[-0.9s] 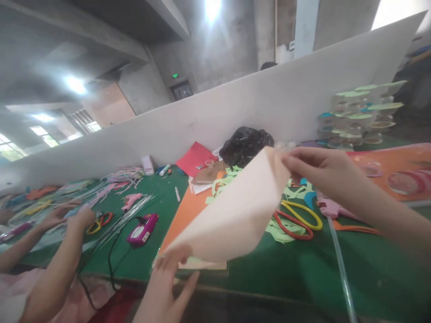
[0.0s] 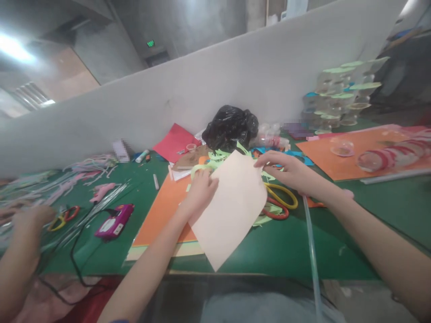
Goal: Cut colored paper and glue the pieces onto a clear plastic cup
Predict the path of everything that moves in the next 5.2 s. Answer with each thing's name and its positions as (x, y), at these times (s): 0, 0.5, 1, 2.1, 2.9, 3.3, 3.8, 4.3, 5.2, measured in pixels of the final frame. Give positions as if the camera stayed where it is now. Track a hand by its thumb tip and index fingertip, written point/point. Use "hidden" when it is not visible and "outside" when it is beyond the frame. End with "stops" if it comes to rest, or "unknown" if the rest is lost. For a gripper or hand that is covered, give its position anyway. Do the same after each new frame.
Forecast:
cream paper sheet: (229, 205) (217, 212) (212, 219) (220, 198) (220, 201) (232, 204) (235, 201) (223, 208) (230, 213)
left hand: (216, 180)/(214, 177) (207, 173)/(204, 164) (218, 181)/(216, 179) (199, 168)/(199, 170) (200, 166)/(201, 169) (207, 166)/(207, 170) (224, 177)/(211, 160) (226, 175)/(223, 185) (220, 175)/(220, 182)
right hand: (265, 168)/(257, 171) (261, 179)/(253, 181) (256, 184)/(244, 185) (269, 174)/(252, 167) (251, 179)/(245, 170) (244, 180)/(244, 163) (244, 174)/(245, 164) unknown

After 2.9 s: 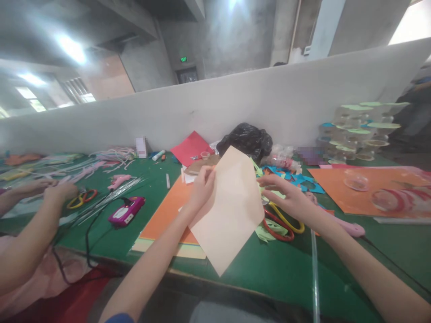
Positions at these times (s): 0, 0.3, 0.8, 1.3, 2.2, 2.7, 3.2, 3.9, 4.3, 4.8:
cream paper sheet: (228, 208) (239, 213) (243, 211) (231, 215) (236, 221) (243, 232) (247, 240) (245, 241) (243, 243) (242, 243)
left hand: (214, 172)/(214, 175) (221, 173)/(220, 177) (236, 186)/(226, 168) (238, 184)/(234, 193) (231, 183)/(231, 190) (238, 189)/(237, 185) (244, 196)/(230, 203) (239, 199)/(229, 204) (238, 201)/(235, 208) (237, 206)/(239, 209)
right hand: (261, 192)/(256, 183) (255, 193)/(256, 176) (255, 186)/(256, 177) unknown

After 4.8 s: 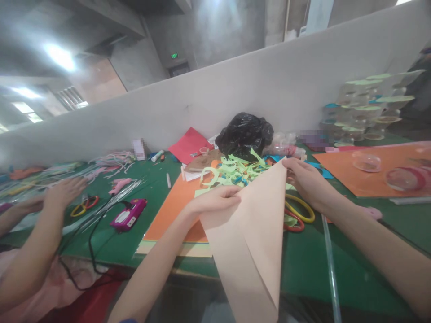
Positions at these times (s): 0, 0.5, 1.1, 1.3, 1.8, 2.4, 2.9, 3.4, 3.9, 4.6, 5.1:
cream paper sheet: (249, 238) (257, 239) (268, 239) (267, 241) (272, 247) (269, 247) (266, 249) (263, 246) (261, 240) (259, 239) (250, 234)
left hand: (240, 200)/(243, 203) (252, 163)/(255, 185) (280, 185)/(267, 187) (281, 189)/(275, 190) (279, 191)/(275, 193) (277, 194)/(272, 195) (275, 191)/(271, 195) (273, 187)/(264, 189) (274, 187)/(267, 189) (276, 191)/(272, 189) (253, 144)/(252, 149)
right hand: (280, 162)/(281, 168) (277, 160)/(281, 169) (280, 159)/(282, 166) (280, 158)/(283, 165) (278, 160)/(277, 171) (278, 163)/(276, 169) (277, 167)/(278, 176) (277, 165)/(280, 174) (283, 160)/(283, 168) (284, 158)/(282, 167) (250, 143)/(262, 155)

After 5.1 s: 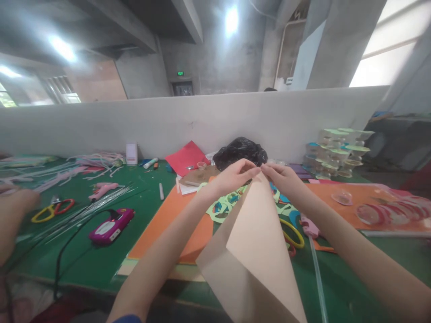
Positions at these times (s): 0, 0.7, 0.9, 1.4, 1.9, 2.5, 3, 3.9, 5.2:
cream paper sheet: (253, 256) (252, 253) (255, 248) (256, 240) (229, 198) (229, 191) (236, 200) (252, 212) (232, 186)
large scissors with red and yellow handles: (292, 238) (292, 238) (292, 238) (292, 238) (292, 238) (292, 238) (292, 238) (292, 238) (271, 228)
left hand: (262, 170)/(257, 172) (248, 160)/(246, 166) (244, 156)/(241, 164) (244, 153)/(240, 160) (202, 130)/(196, 137) (190, 127)/(185, 135) (198, 132)/(193, 138) (252, 184)/(251, 170) (225, 176)/(221, 177)
right hand: (258, 167)/(265, 179) (242, 165)/(244, 177) (242, 165)/(245, 176) (240, 161)/(243, 175) (241, 175)/(243, 188) (267, 183)/(270, 197) (274, 187)/(289, 206) (274, 193)/(267, 196) (275, 227)/(274, 224)

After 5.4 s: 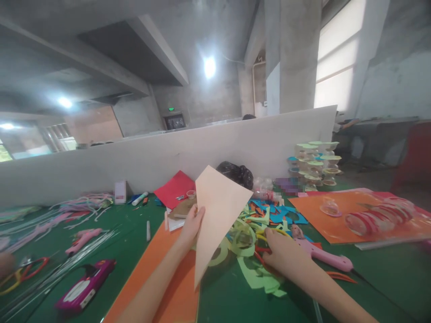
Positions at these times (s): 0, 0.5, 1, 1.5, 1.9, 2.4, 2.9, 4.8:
cream paper sheet: (217, 211) (203, 202) (204, 202) (201, 194) (220, 220) (216, 217) (219, 219) (221, 236)
large scissors with red and yellow handles: (268, 244) (272, 224) (271, 239) (258, 241) (265, 238) (266, 233) (279, 232) (281, 227)
left hand: (207, 206)/(205, 209) (193, 204)/(192, 206) (192, 205)/(191, 208) (198, 202)/(199, 206) (210, 216)/(203, 211) (238, 226)/(239, 227) (231, 221)/(237, 217) (240, 198)/(243, 203)
right hand: (273, 252)/(267, 242) (263, 228)/(273, 221) (268, 211)/(265, 247) (248, 239)/(256, 255) (261, 242)/(268, 234) (265, 243)/(270, 233) (272, 229)/(282, 228) (272, 223)/(283, 240)

